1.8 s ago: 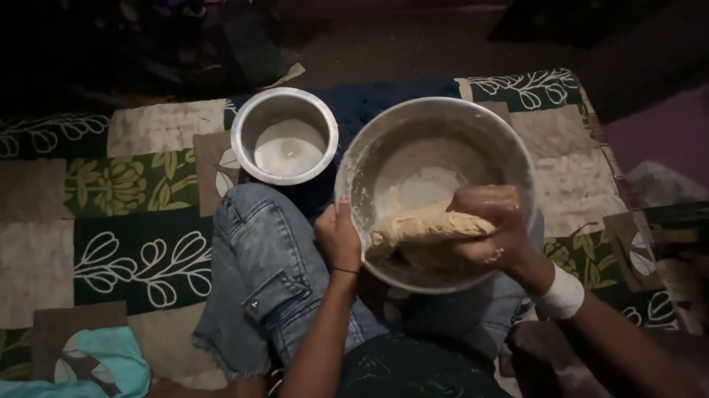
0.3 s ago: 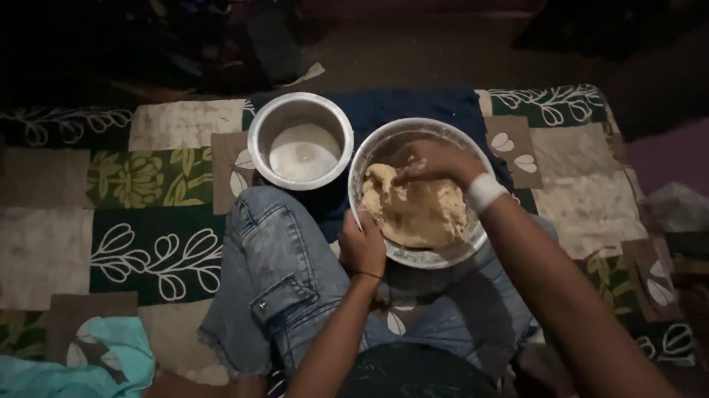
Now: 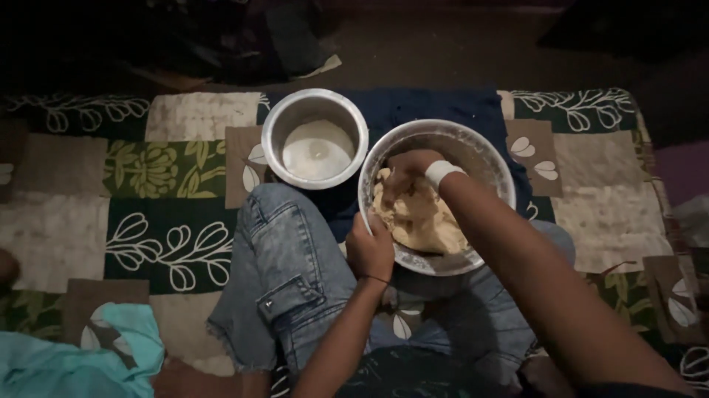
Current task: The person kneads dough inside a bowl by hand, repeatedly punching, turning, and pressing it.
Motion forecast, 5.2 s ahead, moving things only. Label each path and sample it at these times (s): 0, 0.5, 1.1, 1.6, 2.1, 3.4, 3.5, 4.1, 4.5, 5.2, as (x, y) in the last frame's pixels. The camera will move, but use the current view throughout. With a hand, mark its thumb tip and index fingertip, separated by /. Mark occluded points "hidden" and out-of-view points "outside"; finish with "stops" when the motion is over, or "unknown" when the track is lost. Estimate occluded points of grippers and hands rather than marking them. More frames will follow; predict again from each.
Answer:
lump of beige dough: (421, 214) (448, 218) (482, 216) (462, 162) (424, 198) (420, 200) (421, 196) (426, 195) (411, 193) (415, 196)
left hand: (374, 213)/(373, 219) (369, 208)/(370, 216) (375, 209)/(371, 214) (374, 210)/(370, 215) (382, 215)/(374, 221) (378, 227)/(373, 223) (378, 223)/(372, 215) (382, 218)/(376, 226) (375, 219)/(370, 219) (462, 277)/(476, 280)
right hand: (389, 196)/(389, 174) (451, 243)/(457, 214) (512, 194)/(505, 180) (493, 158)/(504, 144) (443, 236)/(436, 246) (429, 232)/(428, 231) (423, 251)/(427, 250) (415, 230)/(421, 229) (415, 223)/(415, 224) (407, 237)/(412, 236)

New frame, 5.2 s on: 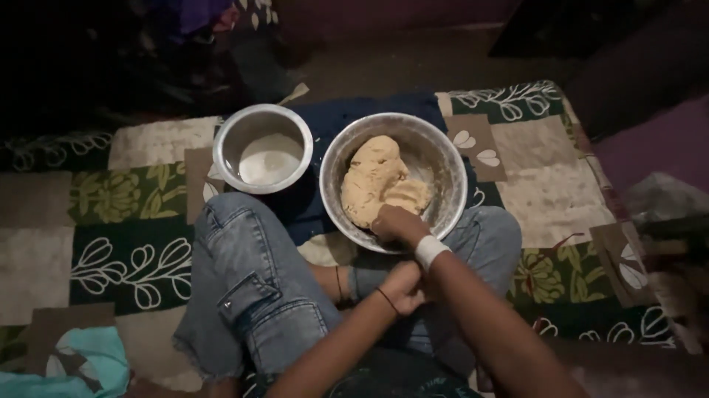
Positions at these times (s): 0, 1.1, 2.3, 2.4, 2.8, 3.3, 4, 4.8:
wide metal mixing bowl: (393, 182) (394, 165) (381, 169) (381, 169) (344, 181) (370, 182) (374, 167) (380, 175)
lump of beige dough: (382, 186) (381, 167) (379, 182) (377, 180) (341, 186) (372, 190) (381, 178) (383, 193)
left hand: (429, 256)/(442, 258) (347, 208)/(352, 217) (329, 188)/(336, 196) (329, 191)/(335, 197) (340, 230)/(351, 228) (314, 185)/(319, 211) (310, 171)/(318, 192) (311, 204)/(313, 208)
right hand: (378, 224)/(383, 223) (377, 198)/(383, 198) (360, 209)/(367, 210) (361, 209)/(367, 207) (359, 215)/(366, 213) (353, 232)/(364, 232) (353, 205)/(356, 203) (346, 236)/(357, 237)

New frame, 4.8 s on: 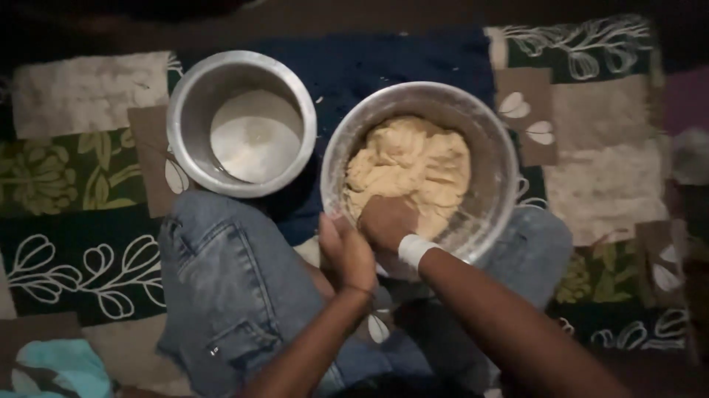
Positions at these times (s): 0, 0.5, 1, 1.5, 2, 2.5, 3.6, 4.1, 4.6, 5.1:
wide metal mixing bowl: (420, 180) (426, 182) (413, 192) (419, 195) (432, 174) (416, 185) (425, 167) (410, 167) (436, 176) (433, 173)
lump of beige dough: (408, 177) (424, 168) (399, 191) (399, 191) (399, 191) (401, 186) (413, 172) (396, 165) (425, 175) (423, 177)
left hand: (337, 217)/(335, 214) (345, 216)/(355, 214) (336, 201)/(352, 204) (347, 205)/(362, 197) (372, 199)/(382, 194) (339, 197)/(356, 192) (363, 198)/(362, 211) (366, 219)/(374, 220) (359, 200)/(362, 210) (363, 202)/(367, 213)
right hand: (365, 225)/(376, 225) (361, 212)/(362, 210) (447, 205)/(378, 164) (274, 109)/(269, 118) (258, 111)/(259, 117) (393, 184)/(385, 192) (380, 202)/(379, 200) (386, 219)/(387, 215) (378, 215)/(383, 221) (379, 200)/(383, 202)

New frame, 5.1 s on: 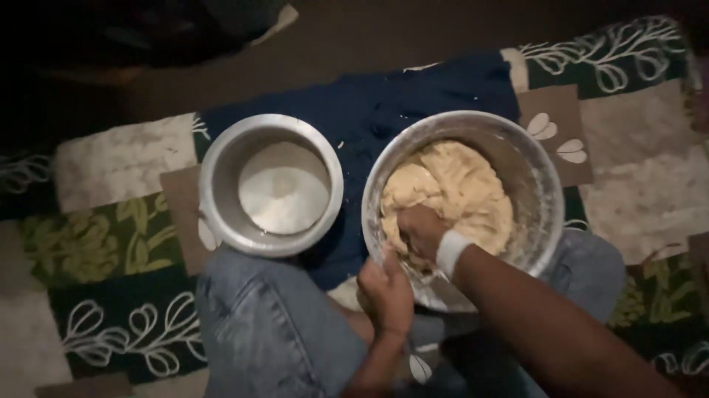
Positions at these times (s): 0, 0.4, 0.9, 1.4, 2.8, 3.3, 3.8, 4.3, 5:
wide metal mixing bowl: (462, 210) (435, 203) (437, 215) (449, 180) (427, 205) (429, 196) (399, 235) (409, 233) (376, 216)
lump of beige dough: (445, 203) (420, 186) (422, 197) (442, 183) (422, 196) (417, 181) (391, 204) (410, 224) (363, 218)
left hand: (389, 244)/(393, 253) (400, 265)/(407, 283) (346, 213)/(342, 217) (349, 183)/(351, 198) (339, 216)/(339, 231) (360, 223)/(361, 229) (357, 294)/(351, 290) (325, 256)/(330, 268) (366, 290)/(383, 294)
right hand: (400, 228)/(404, 231) (400, 237)/(405, 229) (375, 230)/(380, 231) (373, 187)/(374, 189) (358, 216)/(365, 217) (367, 203)/(373, 200) (388, 237)/(395, 235) (368, 258)/(375, 257) (368, 286)/(370, 276)

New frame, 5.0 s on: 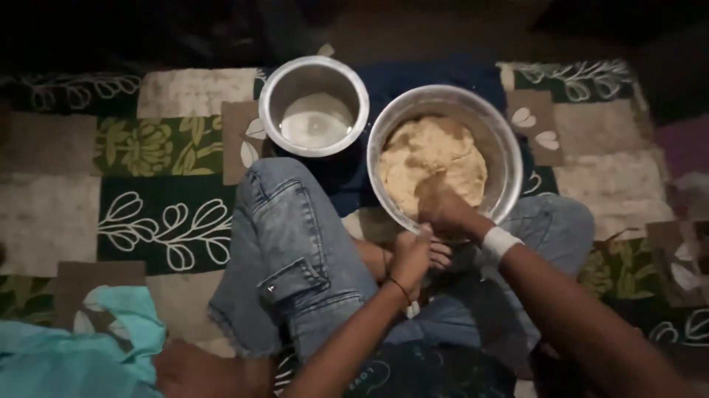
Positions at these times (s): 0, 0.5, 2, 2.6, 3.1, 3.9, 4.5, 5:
wide metal mixing bowl: (444, 163) (453, 166) (464, 169) (467, 165) (463, 162) (456, 141) (484, 177) (467, 186)
lump of beige dough: (432, 167) (443, 176) (448, 179) (448, 172) (447, 167) (447, 158) (465, 180) (454, 201)
left hand: (428, 226)/(441, 233) (390, 181)/(394, 186) (402, 182)/(406, 194) (407, 181)/(409, 190) (403, 197)/(413, 201) (397, 163)/(394, 171) (426, 219)/(429, 223) (427, 246)/(425, 244)
right hand: (431, 222)/(433, 213) (418, 215)/(424, 211) (408, 210)/(416, 212) (406, 197)/(410, 195) (421, 205)/(424, 205) (427, 204)/(433, 202) (421, 209)/(425, 208) (414, 227)/(418, 224)

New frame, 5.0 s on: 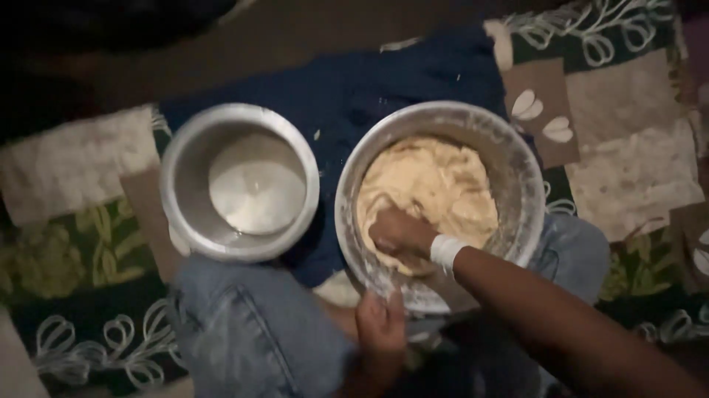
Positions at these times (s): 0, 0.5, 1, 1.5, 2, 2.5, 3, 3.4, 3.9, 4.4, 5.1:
wide metal mixing bowl: (440, 207) (457, 206) (455, 207) (451, 206) (448, 204) (448, 212) (458, 230) (455, 231) (427, 216) (435, 226) (440, 209)
lump of beige dough: (427, 203) (437, 191) (436, 197) (430, 191) (432, 207) (431, 200) (434, 210) (437, 255) (412, 248) (421, 240) (433, 222)
left hand: (397, 297)/(394, 290) (403, 280)/(403, 270) (407, 282)/(413, 283) (407, 275)/(406, 271) (399, 259)/(398, 246) (403, 270)/(402, 255) (410, 283)/(405, 269) (420, 298)/(414, 292) (401, 281)/(397, 275) (406, 291)/(406, 285) (396, 280)/(401, 293)
right hand: (383, 242)/(387, 237) (389, 230)/(393, 224) (397, 204)/(407, 201) (394, 188)/(396, 184) (430, 196)/(433, 156) (431, 188)/(414, 144) (415, 191)/(417, 157) (413, 254)/(417, 213) (424, 234)/(419, 207) (419, 207)/(402, 189) (390, 240)/(385, 194)

